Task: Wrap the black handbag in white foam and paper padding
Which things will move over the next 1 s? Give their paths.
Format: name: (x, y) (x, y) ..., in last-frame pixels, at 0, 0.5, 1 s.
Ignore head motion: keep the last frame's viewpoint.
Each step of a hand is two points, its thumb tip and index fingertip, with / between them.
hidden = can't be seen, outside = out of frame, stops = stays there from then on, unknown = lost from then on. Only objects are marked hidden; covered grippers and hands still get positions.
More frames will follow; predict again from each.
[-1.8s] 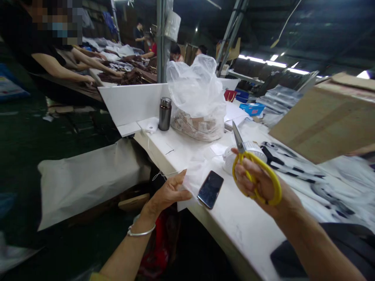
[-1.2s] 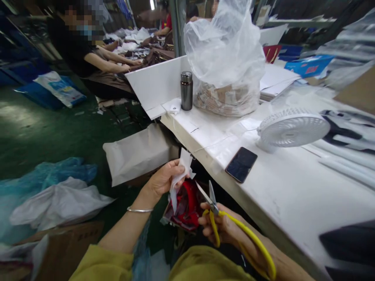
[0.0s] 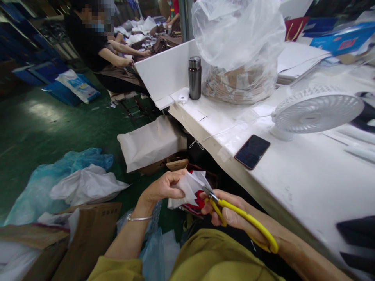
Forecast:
yellow-handled scissors: (227, 209) (224, 203) (217, 202)
right hand: (225, 211)/(203, 201) (222, 196)/(203, 196) (222, 187)/(199, 198)

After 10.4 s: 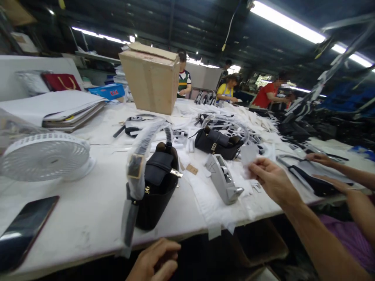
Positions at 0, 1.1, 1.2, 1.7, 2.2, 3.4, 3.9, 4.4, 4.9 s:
narrow translucent white foam sleeve: (249, 156) hidden hidden outside outside (124, 269) (129, 277) outside (144, 256)
right hand: (248, 166)/(250, 166) outside/(144, 259) outside/(143, 258) outside (192, 277)/(191, 256) (128, 214)/(130, 222) (127, 209)/(135, 225) (128, 208)/(135, 225) (131, 208)/(134, 227)

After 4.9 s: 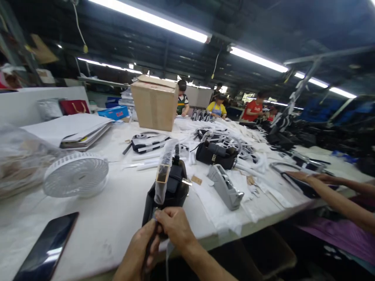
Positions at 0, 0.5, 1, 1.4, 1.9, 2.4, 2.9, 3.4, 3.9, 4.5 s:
black handbag with wrapped handle: (168, 191) (167, 193) (168, 191) (168, 193) (167, 194) (167, 195) (167, 194) (163, 191) (163, 191) (160, 194)
narrow translucent white foam sleeve: (169, 251) (223, 224) (254, 208) (257, 213) (257, 211) (259, 232) (166, 269) (162, 257) (159, 280) outside
left hand: (156, 217)/(160, 232) (156, 220)/(154, 229) (160, 219)/(155, 226) (160, 216)/(155, 224) (159, 219)/(154, 224) (159, 216)/(156, 225) (156, 223)/(158, 234) (153, 228)/(154, 239) (150, 226)/(153, 237) (150, 229)/(157, 241)
right hand: (154, 212)/(158, 229) (195, 199)/(197, 211) (240, 188)/(243, 194) (238, 189)/(239, 193) (237, 185)/(241, 190) (250, 207)/(257, 217) (159, 235)/(169, 240) (152, 218)/(166, 226) (156, 226)/(163, 228) (155, 234)/(153, 236)

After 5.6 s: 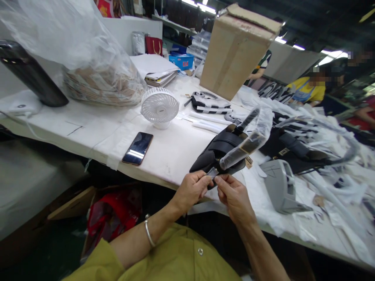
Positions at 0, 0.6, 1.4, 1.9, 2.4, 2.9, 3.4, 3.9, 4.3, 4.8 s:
black handbag with wrapped handle: (220, 154) (217, 153) (218, 157) (219, 160) (223, 156) (211, 151) (203, 151) stops
narrow translucent white foam sleeve: (206, 208) (212, 208) (213, 211) (223, 218) (252, 204) (253, 198) (248, 194) (240, 230) (221, 226) (199, 219)
left hand: (211, 177)/(209, 187) (208, 174)/(208, 184) (208, 194)/(208, 201) (186, 181)/(188, 175) (222, 152)/(217, 147) (194, 133)/(187, 124) (190, 163)/(183, 151) (184, 145)/(181, 141) (228, 223)/(221, 198) (213, 206)/(210, 203)
right hand: (215, 176)/(217, 183) (215, 177)/(212, 179) (207, 167)/(211, 177) (226, 181)/(220, 182) (255, 172)/(252, 167) (248, 164)/(244, 153) (238, 167)/(228, 158) (241, 181)/(225, 179) (248, 187)/(227, 179) (219, 210)/(214, 199)

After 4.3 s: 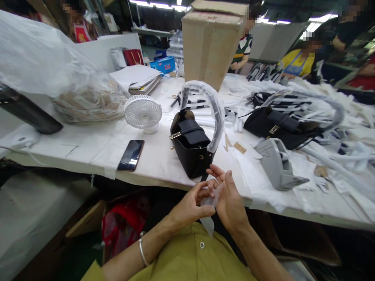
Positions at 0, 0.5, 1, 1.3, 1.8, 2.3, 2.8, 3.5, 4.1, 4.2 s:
narrow translucent white foam sleeve: (209, 211) (189, 208) (196, 196) (198, 187) (197, 189) (189, 185) (183, 202) (187, 200) (195, 199) (197, 196)
left hand: (215, 206)/(211, 185) (201, 194)/(200, 192) (202, 189)/(195, 188) (202, 185)/(195, 189) (197, 184)/(196, 192) (187, 181)/(188, 186) (184, 195)/(185, 198) (185, 197)/(187, 200) (196, 192)/(195, 194) (197, 188)/(196, 191)
right hand: (228, 170)/(212, 166) (205, 196)/(202, 187) (200, 183)/(201, 187) (199, 182)/(198, 183) (204, 174)/(205, 183) (203, 172)/(209, 177) (205, 174)/(208, 177) (203, 175)/(207, 177) (201, 176)/(205, 180) (201, 176)/(205, 181)

